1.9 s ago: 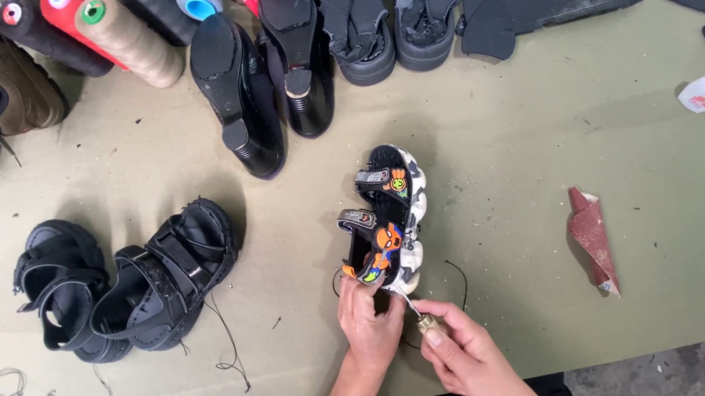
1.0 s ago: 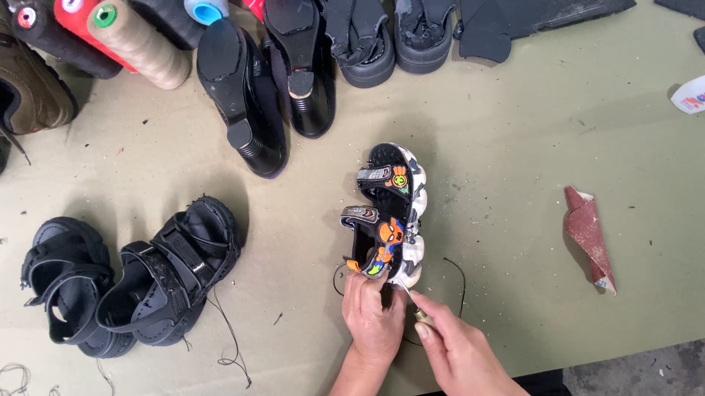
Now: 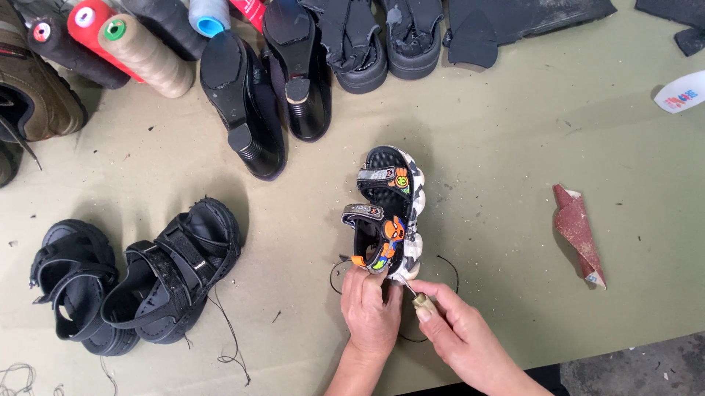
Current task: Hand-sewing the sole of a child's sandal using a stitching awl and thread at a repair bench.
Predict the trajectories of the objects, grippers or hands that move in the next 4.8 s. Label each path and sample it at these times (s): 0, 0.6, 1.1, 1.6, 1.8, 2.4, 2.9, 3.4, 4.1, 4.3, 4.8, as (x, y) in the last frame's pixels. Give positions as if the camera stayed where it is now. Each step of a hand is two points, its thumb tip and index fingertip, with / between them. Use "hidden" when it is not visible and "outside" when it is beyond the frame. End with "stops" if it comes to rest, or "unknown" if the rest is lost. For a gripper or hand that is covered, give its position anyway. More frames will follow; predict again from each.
wooden-handled stitching awl: (423, 304) (422, 292) (427, 290) (422, 295) (420, 296) (412, 299) (411, 301) (404, 301) stops
black stitching thread: (412, 340) (412, 340) (410, 339) (407, 341) (406, 341) (401, 338) (399, 338) (395, 336) stops
left hand: (382, 274)/(383, 272) (361, 276)/(355, 241) (363, 276)/(368, 260) (370, 265)/(374, 254) (368, 260)/(375, 249) (376, 265)/(380, 258) (369, 263)/(375, 264) (367, 265)/(372, 255) (364, 257)/(363, 272) (356, 258)/(354, 281) (353, 256)/(356, 254)
right hand: (422, 313)/(407, 289) (421, 304)/(411, 274) (426, 301)/(416, 271) (418, 307)/(409, 276) (417, 307)/(408, 276) (408, 312)/(401, 279) (407, 313)/(400, 278) (404, 313)/(398, 277) (400, 319)/(395, 279) stops

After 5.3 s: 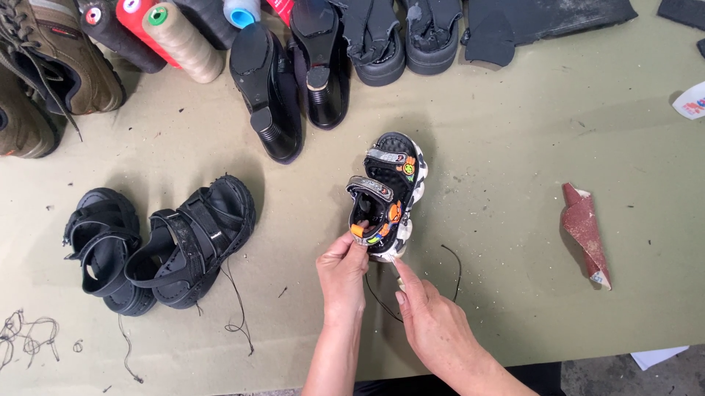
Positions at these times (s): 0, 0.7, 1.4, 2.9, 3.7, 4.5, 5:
black stitching thread: (392, 315) (395, 318) (395, 316) (388, 301) stops
left hand: (363, 235)/(366, 223) (380, 246)/(384, 236) (361, 262)/(370, 254) (377, 249)/(362, 230) (378, 254)/(361, 236) (377, 257)/(364, 241) (378, 256)/(367, 237)
right hand: (401, 300)/(399, 261) (404, 297)/(402, 257) (405, 290)/(401, 254) (394, 279)/(387, 247) (403, 279)/(386, 254) (399, 273)/(388, 249) (408, 273)/(387, 255)

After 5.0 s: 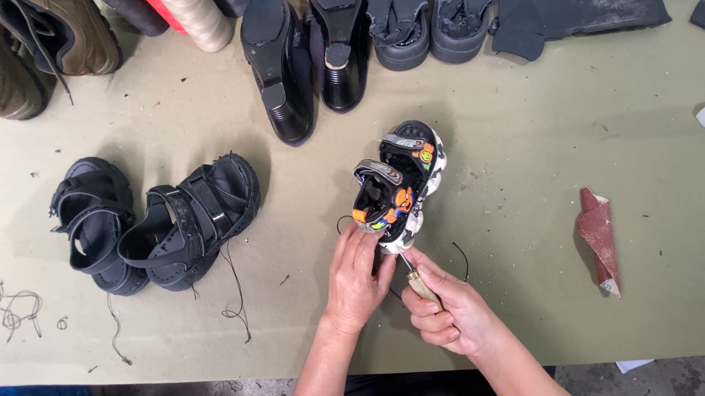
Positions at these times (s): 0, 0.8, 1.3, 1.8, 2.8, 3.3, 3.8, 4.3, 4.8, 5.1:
child's sandal with orange cartoon straps: (400, 186) (381, 184) (396, 184) (403, 186) (413, 185) (413, 177) stops
wooden-handled stitching awl: (420, 285) (410, 297) (419, 292) (423, 290) (428, 287) (430, 276) (426, 266) (426, 259) (425, 254) (419, 254)
black stitching thread: (395, 294) (397, 296) (402, 301) (404, 303) stops
left hand: (390, 249)/(381, 229) (377, 245)/(364, 225) (389, 248)/(377, 232) (392, 244)/(381, 229) (394, 239)/(392, 220) (392, 236)/(399, 221) (394, 232)/(398, 222) (398, 231)/(397, 223) (402, 234)/(399, 222) (396, 235)/(396, 218)
right hand: (420, 270)/(397, 249) (409, 306)/(404, 257) (417, 294)/(414, 251) (418, 288)/(416, 252) (425, 284)/(414, 258) (426, 280)/(424, 248) (422, 272)/(415, 250) (422, 264)/(416, 245) (421, 257)/(412, 244) (416, 260)/(409, 246)

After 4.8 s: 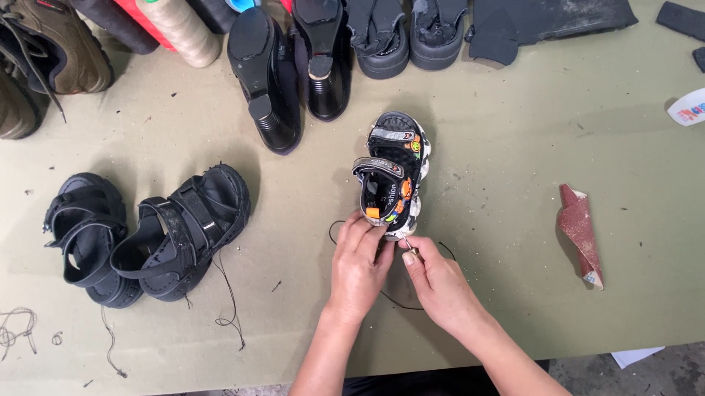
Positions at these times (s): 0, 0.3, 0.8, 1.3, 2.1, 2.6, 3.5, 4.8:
child's sandal with orange cartoon straps: (393, 176) (394, 178) (389, 184) (388, 189) stops
wooden-handled stitching awl: (413, 254) (407, 255) (402, 261) stops
black stitching thread: (404, 307) (400, 304) (393, 302) (393, 301) (391, 299) stops
left hand: (389, 236)/(385, 224) (383, 236)/(382, 220) (370, 223)/(373, 221) (372, 219)/(370, 227) (368, 227)/(373, 228) (368, 225)/(376, 227) (365, 229)/(361, 242) (362, 244)/(369, 243)
right hand: (408, 257)/(400, 245) (403, 261)/(397, 248) (399, 269)/(400, 249) (401, 273)/(402, 254) (398, 272)/(397, 254) (398, 272)/(397, 254) (397, 272)/(395, 254) (394, 268)/(393, 252)

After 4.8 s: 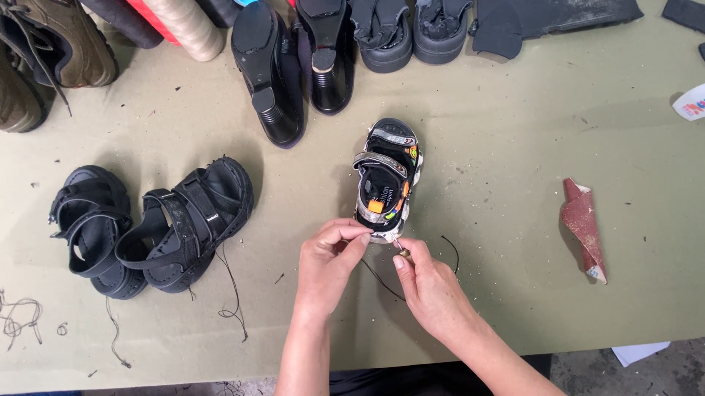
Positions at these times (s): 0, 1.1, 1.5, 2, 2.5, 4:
left hand: (366, 238)/(373, 236) (366, 223)/(363, 235) (368, 226)/(365, 227) (373, 208)/(377, 208) (366, 207)/(364, 209) (359, 215)/(349, 228)
right hand: (398, 262)/(397, 246) (401, 258)/(401, 242) (406, 251)/(402, 240) (408, 250)/(403, 239) (402, 255)/(399, 239) (397, 261)/(398, 243)

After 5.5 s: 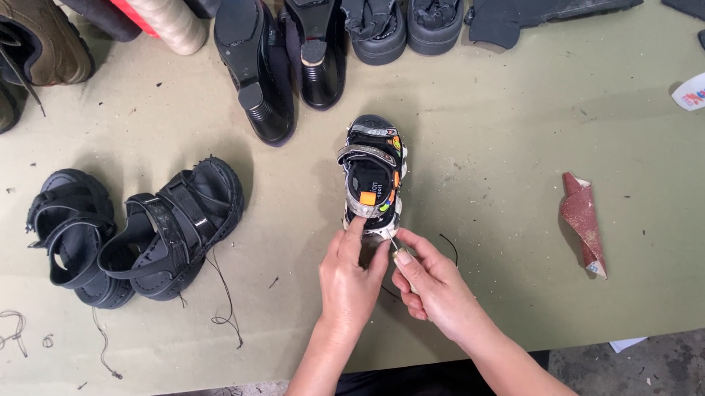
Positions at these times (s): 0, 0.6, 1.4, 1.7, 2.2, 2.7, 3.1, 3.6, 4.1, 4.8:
child's sandal with orange cartoon straps: (372, 178) (367, 174) (369, 191) (371, 194) (379, 198) (383, 195) (393, 190) stops
wooden-handled stitching awl: (403, 256) (401, 273) (409, 275) (412, 283) (421, 298) (424, 300) stops
left hand: (384, 242)/(362, 217) (381, 246)/(360, 235) (373, 249)/(368, 234) (374, 248)/(372, 234) (380, 250)/(379, 241) (386, 247)/(381, 238) (378, 246)/(383, 233) (379, 242)/(377, 227) (374, 242)/(373, 227) (374, 238)/(369, 225)
right hand: (401, 255)/(391, 232) (404, 265)/(390, 233) (408, 269)/(390, 255) (413, 264)/(393, 262) (409, 262)/(397, 270) (409, 269)/(400, 268) (410, 272)/(393, 252) (411, 275)/(396, 248) (411, 278)/(393, 249) (409, 284)/(389, 248)

